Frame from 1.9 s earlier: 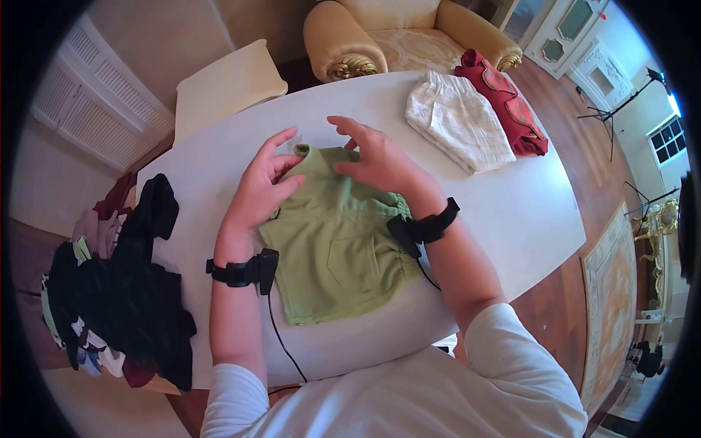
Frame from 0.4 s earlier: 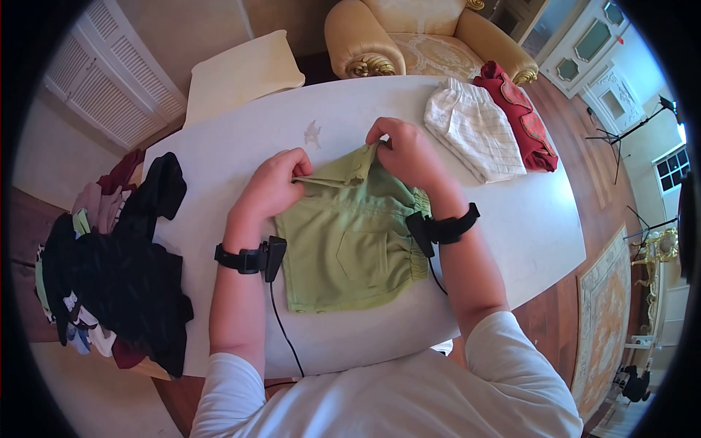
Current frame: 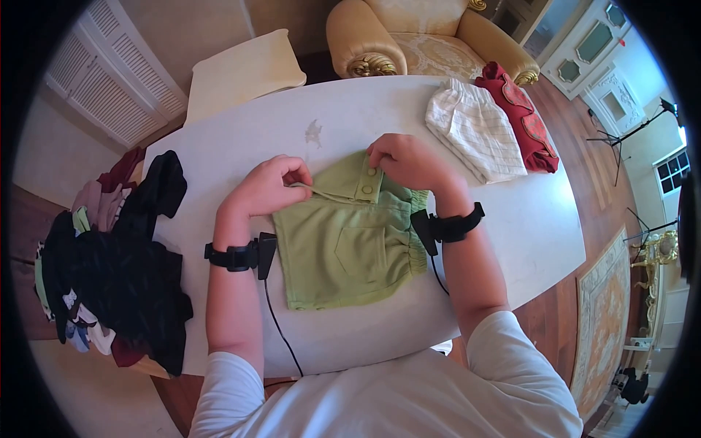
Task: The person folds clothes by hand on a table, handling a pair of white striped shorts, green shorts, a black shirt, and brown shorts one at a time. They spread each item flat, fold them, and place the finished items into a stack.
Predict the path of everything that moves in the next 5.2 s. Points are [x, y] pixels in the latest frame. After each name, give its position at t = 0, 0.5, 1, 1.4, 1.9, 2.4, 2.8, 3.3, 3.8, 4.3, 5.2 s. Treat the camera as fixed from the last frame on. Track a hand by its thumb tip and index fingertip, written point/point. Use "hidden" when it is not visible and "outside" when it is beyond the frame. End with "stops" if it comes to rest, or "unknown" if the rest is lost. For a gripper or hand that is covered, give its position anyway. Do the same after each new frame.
green shorts: [348, 232] [347, 231] [347, 231] [348, 230] [341, 217] [335, 216] [296, 227] [311, 223] [322, 213] [321, 210] [330, 210]
left hand: [303, 194]/[303, 185] [308, 189]/[297, 184] [299, 189]/[288, 179] [310, 196]/[306, 191] [302, 183]/[303, 176] [274, 249]/[293, 241] [279, 270]/[290, 250] [279, 262]/[285, 242] [287, 263]/[285, 252] [287, 246]/[276, 230] [302, 262]/[288, 230]
right hand: [383, 163]/[375, 161] [375, 156]/[367, 143] [378, 161]/[372, 158] [376, 168]/[373, 154] [371, 164]/[361, 147] [371, 164]/[363, 144] [319, 274]/[306, 258] [324, 291]/[324, 284] [344, 288]/[342, 278] [342, 237]/[344, 211] [359, 220]/[367, 209]

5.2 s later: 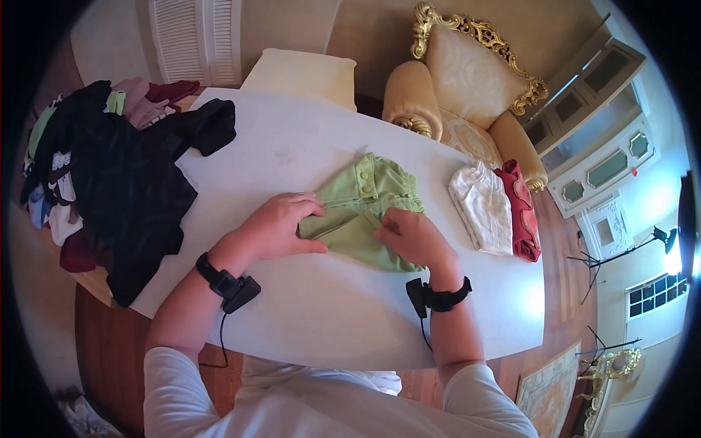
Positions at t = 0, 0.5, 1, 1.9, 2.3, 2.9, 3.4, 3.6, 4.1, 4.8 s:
green shorts: [361, 215] [362, 212] [361, 211] [366, 215] [366, 217] [367, 221] [361, 228] [359, 231] [365, 231] [367, 227]
left hand: [318, 248]/[319, 216] [319, 237]/[305, 232] [314, 234]/[313, 221] [333, 273]/[344, 266] [335, 278]/[343, 271] [339, 263]/[328, 256] [336, 280]/[323, 260] [334, 273]/[320, 254] [331, 245]/[333, 230] [335, 270]/[343, 256]
right hand: [381, 233]/[388, 228] [381, 228]/[391, 229] [381, 226]/[390, 225] [379, 227]/[383, 219] [379, 224]/[385, 217] [378, 219]/[384, 210] [360, 222]/[363, 213] [360, 219]/[365, 210] [371, 208]/[370, 202] [384, 230]/[384, 217]

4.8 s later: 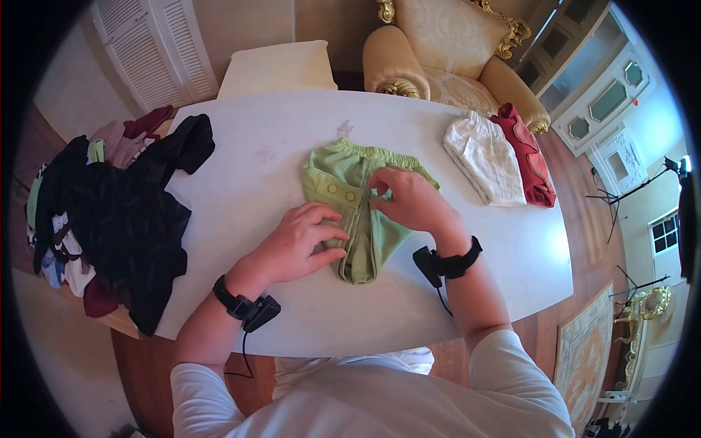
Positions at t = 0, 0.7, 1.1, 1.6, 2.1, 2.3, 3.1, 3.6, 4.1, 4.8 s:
green shorts: [361, 204] [363, 202] [364, 197] [363, 197] [363, 199] [364, 198] [364, 195] [351, 224] [356, 223] [351, 230]
left hand: [336, 255]/[343, 238] [346, 265]/[349, 251] [339, 257]/[345, 246] [336, 286]/[348, 267] [312, 252]/[331, 234] [310, 247]/[334, 227] [320, 241]/[328, 232] [332, 279]/[333, 267] [325, 223]/[319, 210] [329, 224]/[315, 216]
right hand: [380, 203]/[377, 188] [384, 196]/[385, 187] [378, 255]/[379, 239] [372, 269]/[381, 251] [361, 287]/[364, 259] [356, 283]/[362, 258] [355, 262]/[345, 241] [383, 271]/[355, 268] [369, 203]/[359, 205] [350, 222]/[354, 219]

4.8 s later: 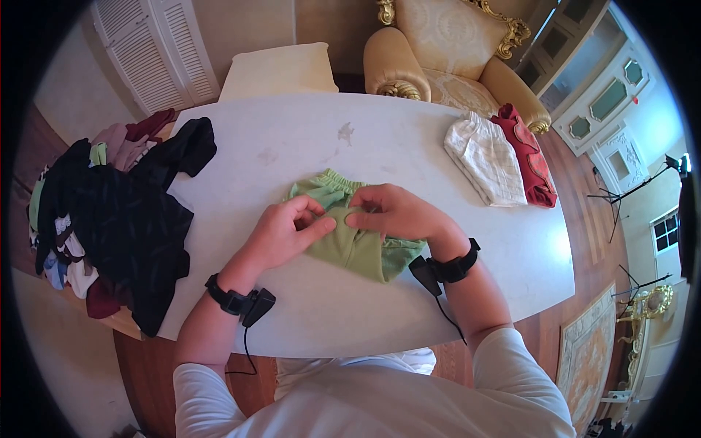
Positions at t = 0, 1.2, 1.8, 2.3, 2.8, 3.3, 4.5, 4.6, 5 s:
green shorts: [353, 232] [357, 227] [341, 218] [345, 221] [343, 222] [356, 214] [356, 221] [355, 221] [351, 251]
left hand: [330, 226]/[317, 218] [336, 256]/[339, 238] [296, 219]/[312, 213] [299, 244]/[321, 220] [310, 228]/[322, 212] [313, 215]/[316, 215] [323, 229]/[319, 217] [321, 229]/[314, 218] [333, 239]/[321, 215]
right hand: [351, 225]/[355, 222] [393, 205]/[389, 189] [391, 222]/[384, 201] [371, 224]/[345, 214] [368, 238]/[348, 218] [399, 222]/[377, 189] [381, 191]/[382, 179] [376, 192]/[381, 180] [361, 228]/[370, 211]

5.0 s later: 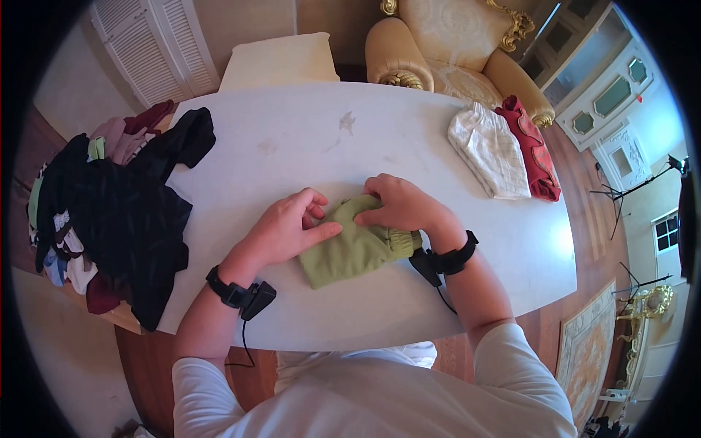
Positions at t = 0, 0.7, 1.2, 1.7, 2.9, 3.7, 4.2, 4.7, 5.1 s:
green shorts: [353, 243] [343, 251] [334, 200] [326, 194] [328, 203] [324, 200] [330, 202] [339, 211] [344, 213]
left hand: [334, 230]/[322, 206] [337, 224]/[330, 222] [306, 182]/[316, 171] [296, 177]/[311, 167] [301, 181]/[316, 174] [297, 178]/[311, 166] [300, 178]/[314, 172] [309, 187]/[326, 178] [313, 191]/[329, 185]
right hand: [363, 219]/[372, 202] [349, 211]/[355, 187] [369, 151]/[360, 153] [362, 159]/[360, 147] [372, 164]/[377, 164] [360, 162]/[358, 164] [371, 157]/[367, 167] [363, 170]/[359, 169] [361, 176]/[351, 171]

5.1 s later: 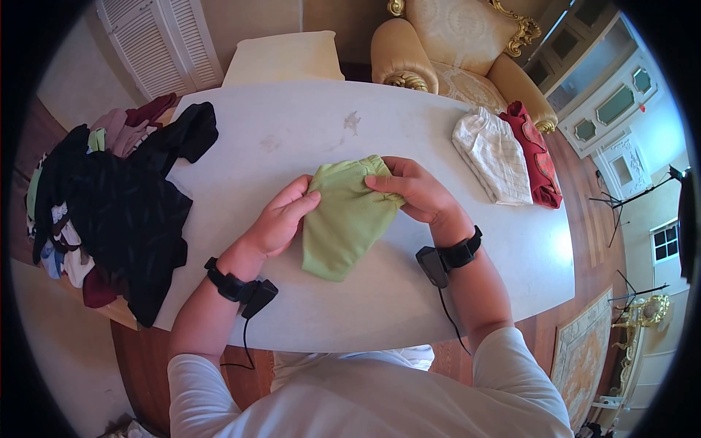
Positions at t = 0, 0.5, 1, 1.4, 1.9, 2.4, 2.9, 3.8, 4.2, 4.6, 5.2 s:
green shorts: [348, 214] [353, 222] [351, 228] [343, 219] [335, 220] [333, 217] [324, 192] [309, 167] [311, 172] [330, 198] [346, 185]
left hand: [318, 190]/[333, 185] [324, 204]/[341, 194] [333, 203]/[344, 205] [322, 191]/[336, 190] [313, 177]/[326, 179] [304, 169]/[319, 172] [280, 159]/[301, 154] [259, 153]/[281, 145] [262, 155]/[274, 148] [287, 164]/[302, 158] [316, 184]/[324, 170]
right hand: [367, 177]/[357, 171] [363, 178]/[356, 163] [356, 180]/[355, 177] [359, 163]/[348, 165] [340, 186]/[330, 187] [346, 177]/[336, 188] [343, 220]/[342, 183] [357, 171]/[352, 164] [353, 183]/[353, 174] [348, 225]/[335, 200] [355, 174]/[349, 154]

